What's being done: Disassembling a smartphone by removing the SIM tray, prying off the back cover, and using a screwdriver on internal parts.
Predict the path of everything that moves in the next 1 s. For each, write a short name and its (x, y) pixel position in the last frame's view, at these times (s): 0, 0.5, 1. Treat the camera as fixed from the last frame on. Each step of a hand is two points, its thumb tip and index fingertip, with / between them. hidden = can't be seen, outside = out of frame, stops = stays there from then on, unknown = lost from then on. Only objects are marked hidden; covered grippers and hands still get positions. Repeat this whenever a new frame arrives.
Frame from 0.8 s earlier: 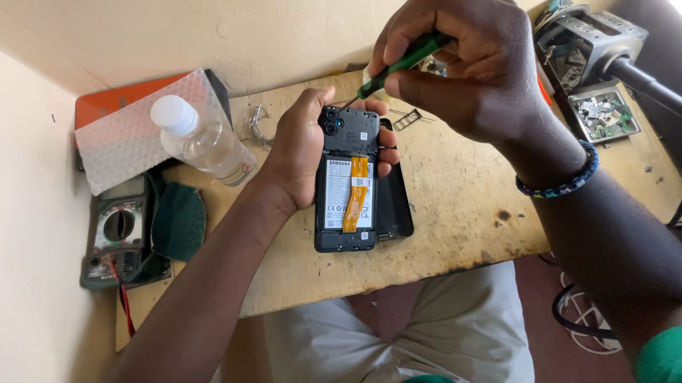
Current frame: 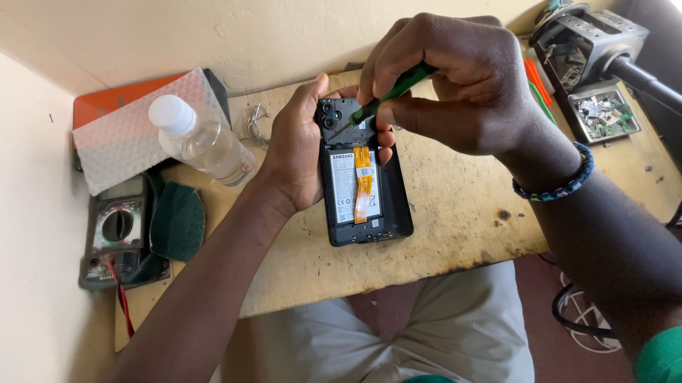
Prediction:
opened black Samsung smartphone: (352, 172) (349, 170) (334, 156)
green-handled screwdriver: (386, 98) (430, 49) (468, 70)
left hand: (328, 76)/(376, 100) (325, 74)/(381, 90) (297, 66)/(349, 75)
right hand: (369, 111)/(387, 91) (413, 65)/(423, 38) (496, 69)/(484, 61)

